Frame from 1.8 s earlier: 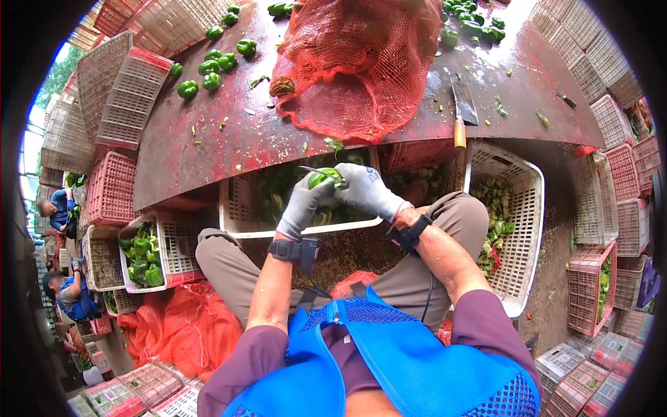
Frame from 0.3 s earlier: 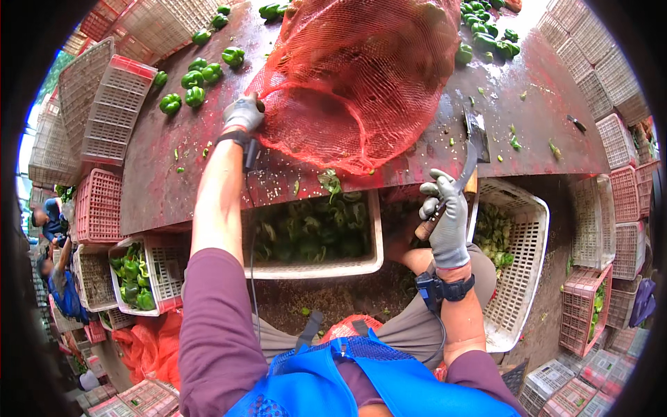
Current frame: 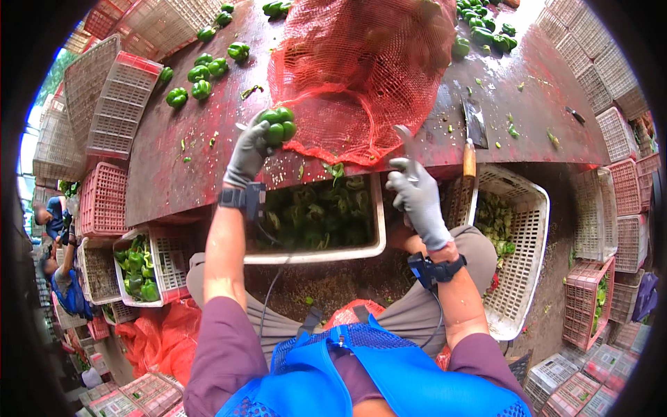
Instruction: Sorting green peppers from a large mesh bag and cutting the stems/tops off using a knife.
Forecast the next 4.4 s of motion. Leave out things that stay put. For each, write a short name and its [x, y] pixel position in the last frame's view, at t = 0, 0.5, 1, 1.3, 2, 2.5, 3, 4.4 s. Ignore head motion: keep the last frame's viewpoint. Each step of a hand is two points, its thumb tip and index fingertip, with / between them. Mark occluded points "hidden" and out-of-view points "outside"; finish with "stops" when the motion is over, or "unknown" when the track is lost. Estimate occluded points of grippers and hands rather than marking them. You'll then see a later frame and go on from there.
small curved knife: [410, 158] [357, 189] [339, 194] [321, 191] [332, 196] [338, 200] [312, 210] [351, 187]
green bell pepper: [276, 125] [329, 186] [329, 193] [311, 195] [306, 195] [302, 219] [313, 234] [335, 229]
left hand: [271, 123]/[277, 110] [311, 189]/[328, 164] [321, 194]/[320, 171] [302, 190]/[310, 174] [292, 189]/[302, 177] [282, 210]/[300, 198] [317, 223]/[314, 194] [337, 214]/[335, 190]
right hand: [393, 174]/[394, 163] [350, 192]/[356, 147] [345, 194]/[355, 158] [335, 187]/[331, 161] [324, 199]/[322, 173] [343, 207]/[344, 197] [320, 230]/[320, 217] [339, 208]/[335, 206]

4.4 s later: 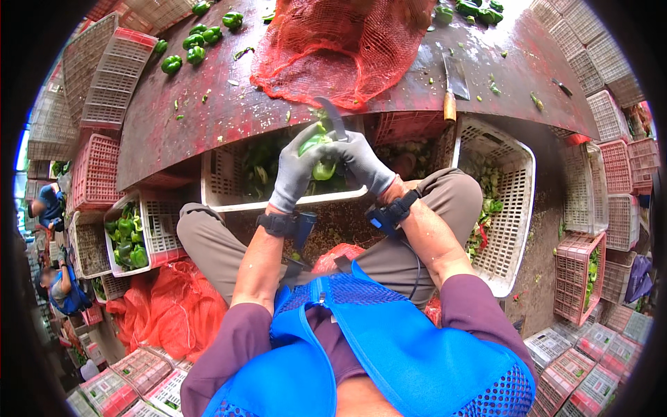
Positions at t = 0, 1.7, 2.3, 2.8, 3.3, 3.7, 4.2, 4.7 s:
small curved knife: [336, 122] [448, 81] [435, 80] [361, 111] [325, 126] [313, 139] [317, 137] [309, 141]
green bell pepper: hidden hidden hidden [317, 97] [314, 128] [298, 154] [301, 160] [300, 168]
left hand: [322, 148]/[321, 128] [326, 40]/[315, 38] [317, 44]/[307, 47] [299, 92]/[318, 85] [297, 123]/[316, 114] [291, 153]/[298, 143] [305, 165]/[294, 143] [300, 163]/[300, 153]
right hand: [324, 141]/[320, 141] [447, 99]/[438, 96] [416, 103]/[413, 101] [353, 120]/[360, 84] [337, 137]/[333, 103] [325, 151]/[324, 139] [301, 158]/[300, 141] [307, 175]/[306, 135]

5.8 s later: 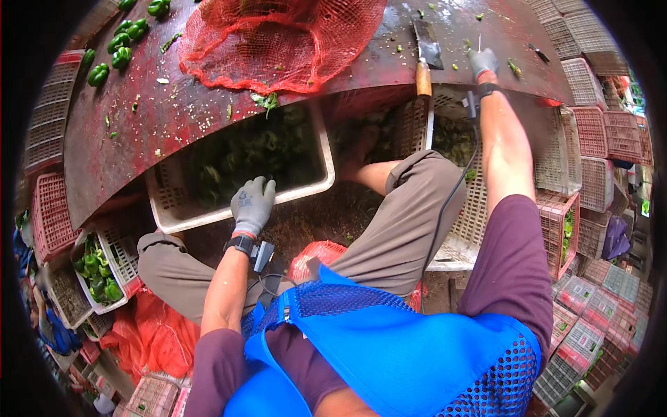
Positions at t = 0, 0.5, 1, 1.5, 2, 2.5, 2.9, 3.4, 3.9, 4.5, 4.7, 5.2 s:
red mesh bag of peppers: [281, 36] [281, 36] [281, 36] [281, 36] [281, 36] outside outside outside outside outside outside outside
small curved knife: [479, 46] [457, 32] stops
left hand: [279, 181]/[270, 179] [277, 180]/[268, 180] [279, 192]/[268, 194] [279, 179]/[271, 183] [290, 178]/[281, 183] [282, 161]/[275, 158] unknown
right hand: [476, 49]/[485, 53] [364, 150]/[361, 146] [344, 154]/[343, 151] [347, 156]/[348, 149] outside unknown

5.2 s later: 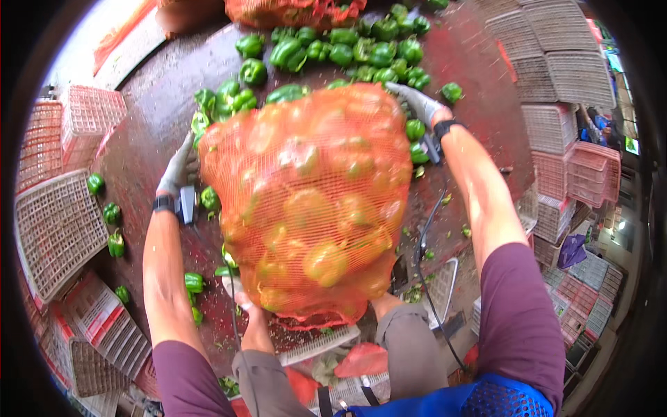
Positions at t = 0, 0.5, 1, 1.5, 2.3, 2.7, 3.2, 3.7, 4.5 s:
red mesh bag of peppers: [311, 198] [300, 210] [325, 253] [322, 264] [320, 251] [333, 291] [331, 354] outside hidden
left hand: [176, 137]/[191, 149] [206, 147]/[216, 140] [215, 221]/[222, 204] [231, 267]/[238, 239] [232, 283]/[238, 261] [246, 317]/[251, 291] [230, 348]/[230, 342] outside unknown
right hand: [389, 76]/[377, 88] [407, 120]/[402, 105] [428, 265]/[428, 226] [418, 242]/[414, 220] [401, 209]/[401, 205] [408, 297]/[406, 295] [422, 397]/[424, 403] outside unknown

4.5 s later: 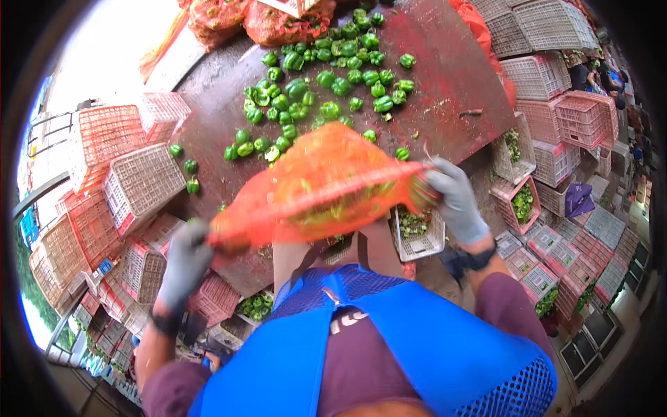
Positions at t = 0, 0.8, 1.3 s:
red mesh bag of peppers: [323, 188] [315, 171] [307, 189]
left hand: [218, 249]/[221, 250] [299, 192]/[298, 166] [302, 218]/[311, 212]
right hand: [422, 180]/[414, 180] [329, 199]/[332, 180] [327, 233]/[324, 206]

